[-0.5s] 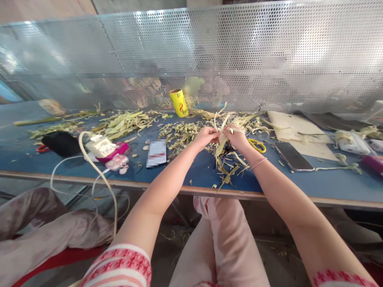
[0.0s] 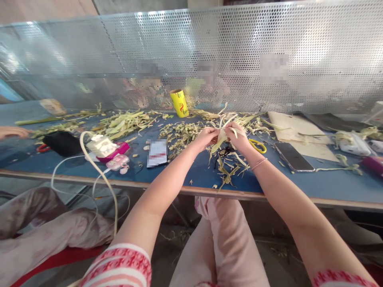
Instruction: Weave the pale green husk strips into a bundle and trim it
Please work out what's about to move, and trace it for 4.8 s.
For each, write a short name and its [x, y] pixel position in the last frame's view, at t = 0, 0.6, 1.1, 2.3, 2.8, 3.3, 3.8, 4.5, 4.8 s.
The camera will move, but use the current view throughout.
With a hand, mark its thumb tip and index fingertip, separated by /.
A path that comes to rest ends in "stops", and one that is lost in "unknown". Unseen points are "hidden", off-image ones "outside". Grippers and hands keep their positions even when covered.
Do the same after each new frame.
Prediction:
right hand: [224, 129]/[224, 129] [218, 131]/[224, 134] [214, 136]/[218, 136] [223, 130]/[225, 133] [223, 132]/[225, 133] [223, 130]/[225, 133] [220, 133]/[221, 132] stops

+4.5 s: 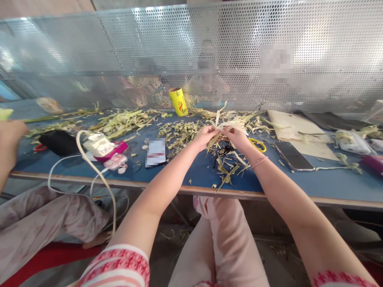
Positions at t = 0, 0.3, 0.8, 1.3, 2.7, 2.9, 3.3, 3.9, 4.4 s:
left hand: [221, 130]/[218, 131] [223, 132]/[220, 132] [221, 129]/[219, 131] [219, 128]/[217, 132] [226, 137]/[222, 133] [223, 136]/[222, 133] stops

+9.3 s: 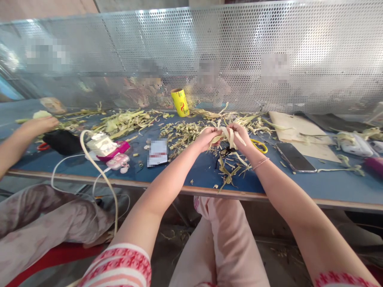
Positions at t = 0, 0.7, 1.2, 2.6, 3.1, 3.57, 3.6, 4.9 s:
left hand: [222, 131]/[223, 133] [221, 133]/[224, 133] [227, 141]/[227, 139] [227, 137]/[228, 144] [220, 131]/[221, 136] [212, 129]/[212, 129] [212, 129]/[212, 129] [221, 135]/[218, 134]
right hand: [225, 130]/[226, 132] [220, 134]/[221, 128] [222, 132]/[222, 125] [231, 125]/[230, 126] [233, 125]/[236, 125] [234, 123]/[239, 124] [234, 123]/[239, 123] [221, 137]/[215, 131]

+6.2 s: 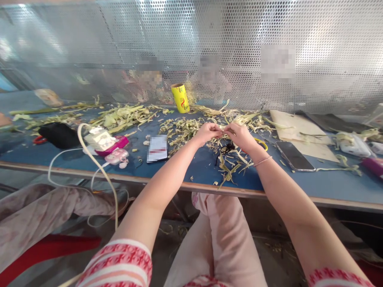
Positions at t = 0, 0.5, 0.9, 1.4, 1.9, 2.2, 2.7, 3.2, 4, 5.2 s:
thin black tie: [216, 159] [216, 159] [216, 159] [216, 159] [216, 159] [216, 159] [212, 160] [208, 154] [224, 140] [223, 138]
left hand: [224, 133]/[221, 132] [226, 131]/[222, 129] [222, 130]/[220, 128] [214, 125]/[213, 125] [214, 126]/[212, 125] [214, 126]/[212, 125] [215, 127]/[213, 126] [215, 128]/[214, 127] [219, 130]/[218, 129] [221, 131]/[217, 127]
right hand: [225, 131]/[224, 133] [226, 129]/[225, 131] [226, 130]/[224, 130] [230, 137]/[223, 138] [224, 149]/[222, 149] [224, 144]/[220, 139] [215, 155]/[212, 158] [216, 150]/[215, 153] [223, 133]/[217, 137] [222, 133]/[215, 127]

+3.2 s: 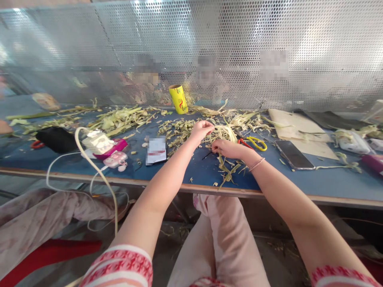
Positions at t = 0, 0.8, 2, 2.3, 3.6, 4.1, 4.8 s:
pale green husk braid: [226, 130] [218, 128] stops
thin black tie: [208, 155] [223, 140] stops
left hand: [214, 128]/[212, 127] [218, 131]/[217, 129] [220, 131]/[216, 127] [221, 132]/[219, 128] [224, 132]/[222, 130] [223, 129]/[223, 128] [222, 131]/[219, 130]
right hand: [215, 150]/[214, 153] [221, 134]/[216, 137] [221, 133]/[214, 128] [222, 134]/[215, 129] [224, 135]/[219, 130] [222, 135]/[219, 129] [224, 128]/[220, 130]

